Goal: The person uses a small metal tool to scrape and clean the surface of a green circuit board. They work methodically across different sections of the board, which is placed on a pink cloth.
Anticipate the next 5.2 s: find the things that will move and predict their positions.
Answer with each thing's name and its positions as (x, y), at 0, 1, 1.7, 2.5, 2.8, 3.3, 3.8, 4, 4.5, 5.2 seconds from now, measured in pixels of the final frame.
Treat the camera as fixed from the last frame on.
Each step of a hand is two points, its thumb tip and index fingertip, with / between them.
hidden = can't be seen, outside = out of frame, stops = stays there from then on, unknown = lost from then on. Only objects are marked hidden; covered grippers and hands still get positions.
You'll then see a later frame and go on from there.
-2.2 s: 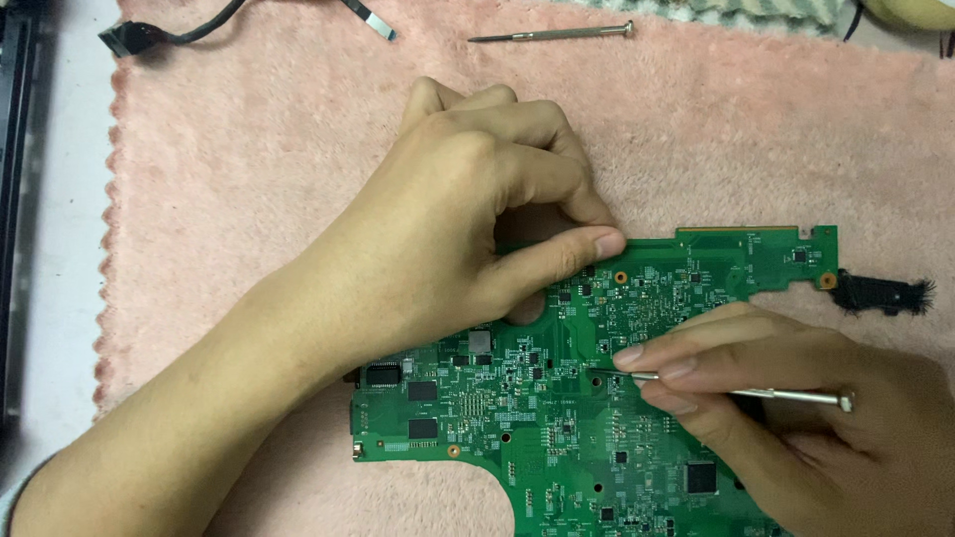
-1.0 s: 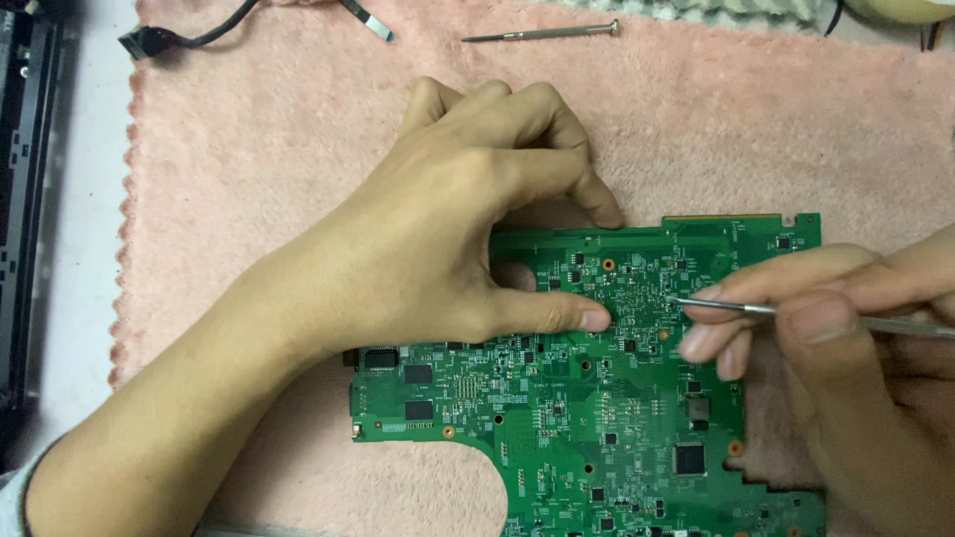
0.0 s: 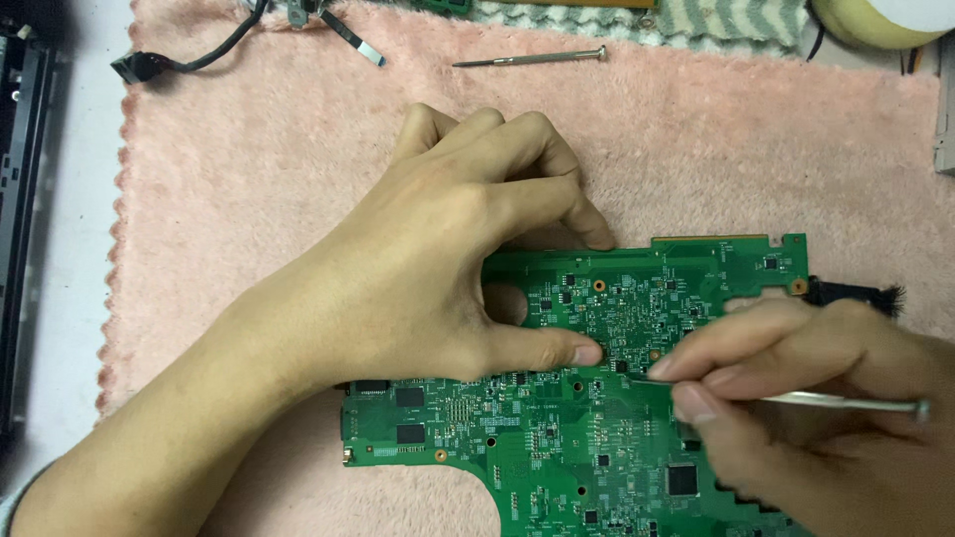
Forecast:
small silver precision screwdriver: (779, 395) (749, 438) (749, 425) (748, 421) (749, 358) (707, 392) (697, 397) (695, 398) (701, 409) (704, 420)
right hand: (688, 390)/(723, 394) (716, 447)/(662, 406) (680, 419)/(639, 410) (660, 402)/(705, 395) (643, 357)/(637, 359) (627, 387)/(629, 370) (637, 400)/(644, 380) (630, 395)/(647, 391) (635, 400)/(699, 394) (645, 410)/(679, 406)

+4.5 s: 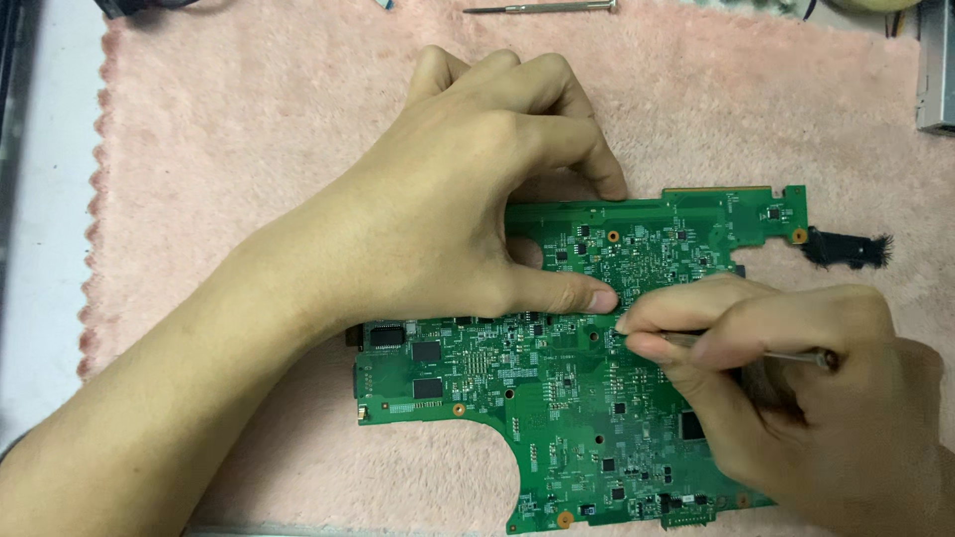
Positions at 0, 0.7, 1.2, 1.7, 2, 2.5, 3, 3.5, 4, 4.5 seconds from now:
small silver precision screwdriver: (722, 346) (724, 358) (741, 353) (736, 351) (794, 300) (788, 280) (795, 285) (787, 287) (722, 352) (712, 359)
green circuit board: (594, 349) (592, 349) (594, 340) (599, 335) (605, 333) (608, 336) (608, 337) (608, 335) (601, 340) (600, 338)
left hand: (606, 312)/(612, 212) (605, 316)/(614, 211) (610, 314)/(614, 205) (618, 308)/(622, 203) (613, 271)/(628, 198) (662, 352)/(627, 186) (623, 228)/(623, 201) (616, 244)/(629, 195) (596, 266)/(603, 204) (598, 248)/(612, 200)
right hand: (654, 345)/(722, 331) (663, 355)/(700, 345) (672, 344)/(730, 365) (664, 347)/(730, 374) (703, 291)/(698, 313) (725, 288)/(827, 266) (717, 292)/(690, 293) (706, 293)/(684, 297) (656, 351)/(662, 324) (653, 358)/(653, 327)

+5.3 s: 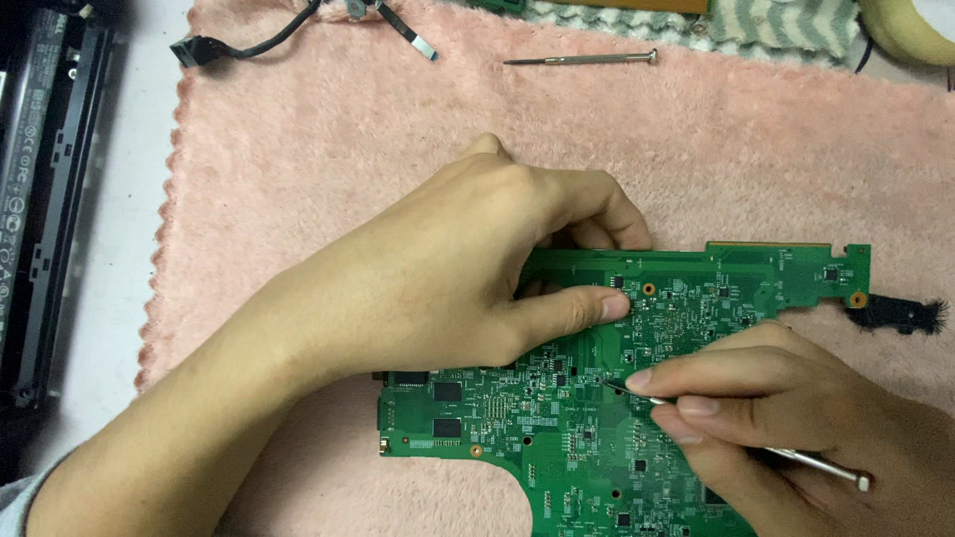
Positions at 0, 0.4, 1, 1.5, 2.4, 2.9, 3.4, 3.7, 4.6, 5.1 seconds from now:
small silver precision screwdriver: (737, 436) (737, 429) (826, 438) (785, 431) (757, 453) (758, 459) (754, 460) (762, 452) (763, 455) (754, 456)
green circuit board: (616, 404) (615, 403) (617, 409) (606, 384) (606, 378) (605, 382) (603, 383) (606, 384) stops
left hand: (622, 311)/(645, 263) (624, 311)/(640, 263) (630, 267)/(678, 250) (613, 253)/(639, 242) (647, 373)/(663, 236) stops
right hand: (686, 426)/(664, 382) (675, 408)/(670, 385) (734, 413)/(763, 385) (710, 409)/(706, 391) (688, 435)/(680, 426) (689, 446)/(683, 436) (689, 444)/(683, 439) (687, 434)/(693, 441) (687, 437)/(699, 447) (680, 439)/(705, 459)

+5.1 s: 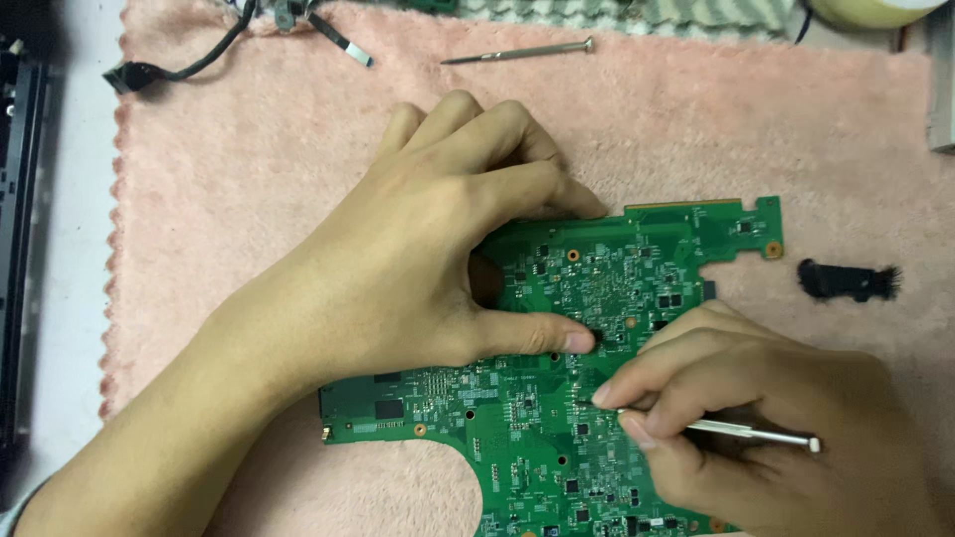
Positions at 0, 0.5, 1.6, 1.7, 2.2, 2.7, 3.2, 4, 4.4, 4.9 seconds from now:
small silver precision screwdriver: (701, 424) (704, 427) (709, 436) (707, 438) (708, 439) (720, 437) (714, 428) (714, 432) (714, 436) (705, 404)
right hand: (634, 414)/(654, 431) (638, 415)/(654, 431) (639, 422)/(656, 428) (637, 421)/(655, 430) (631, 422)/(661, 450) (641, 419)/(687, 459) (635, 414)/(678, 456) (631, 412)/(677, 456) (638, 412)/(676, 443) (640, 395)/(650, 388)

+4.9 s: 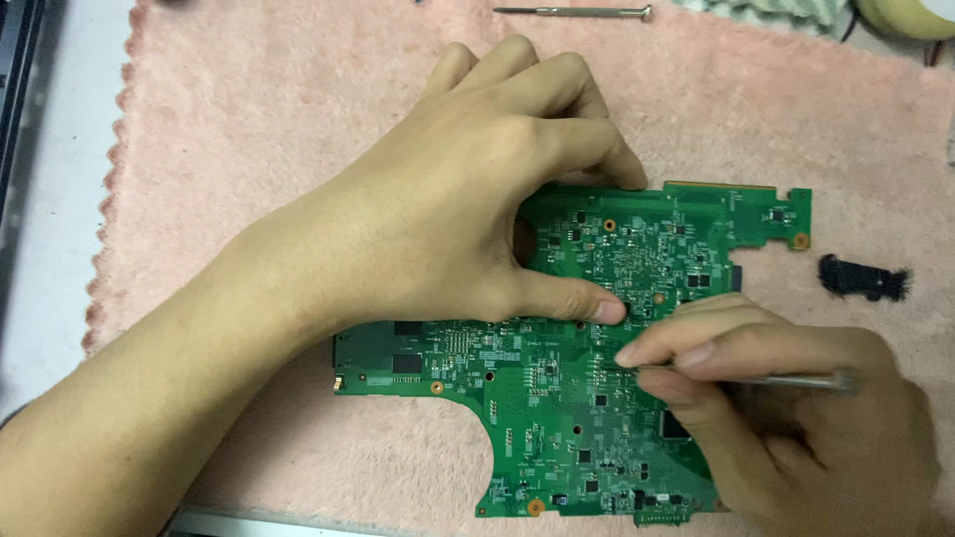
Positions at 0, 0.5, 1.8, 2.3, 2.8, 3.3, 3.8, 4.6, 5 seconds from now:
small silver precision screwdriver: (737, 376) (707, 393) (747, 443) (743, 434) (748, 433) (750, 430) (751, 436) (763, 395) (778, 434)
green circuit board: (579, 336) (581, 340) (596, 329) (590, 329) (601, 327) (599, 327) (598, 329) (573, 341) (575, 343)
left hand: (614, 327)/(638, 195) (615, 330)/(642, 201) (627, 337)/(657, 191) (624, 341)/(649, 196) (634, 339)/(662, 192) (634, 339)/(655, 193) (628, 341)/(658, 195) (601, 349)/(633, 198) (602, 349)/(633, 205)
right hand: (668, 366)/(682, 358) (635, 381)/(642, 378) (645, 429)/(685, 448) (638, 425)/(687, 444) (638, 418)/(690, 444) (640, 413)/(694, 441) (642, 423)/(692, 451) (710, 396)/(689, 386) (712, 418)/(673, 418)

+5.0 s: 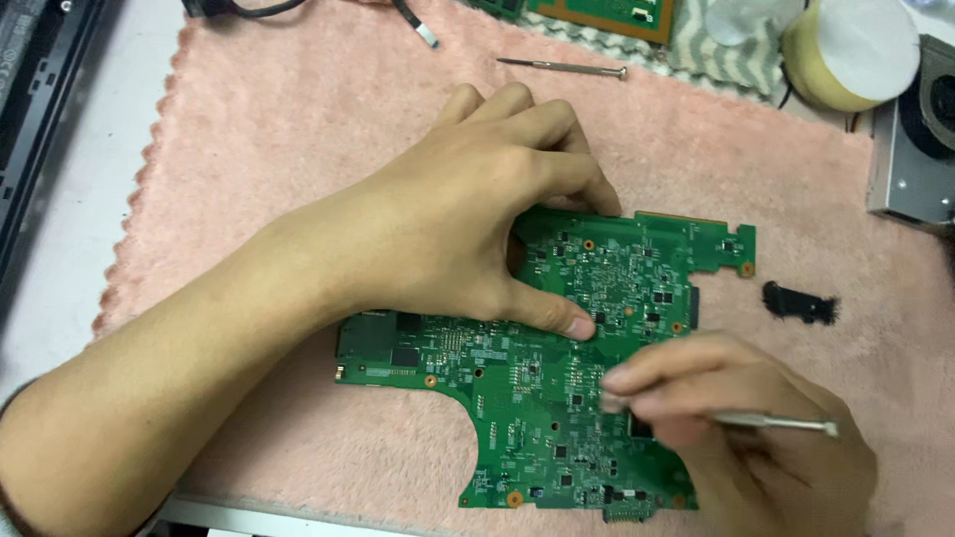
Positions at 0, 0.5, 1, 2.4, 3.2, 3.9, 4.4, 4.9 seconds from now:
small silver precision screwdriver: (725, 416) (675, 423) (668, 439) (679, 435) (713, 418) (693, 430) (694, 421) (694, 419)
right hand: (673, 402)/(640, 407) (627, 411)/(624, 414) (607, 419)/(615, 409) (620, 419)/(624, 410) (657, 400)/(665, 394) (636, 414)/(640, 409) (656, 412)/(633, 407) (647, 410)/(629, 407)

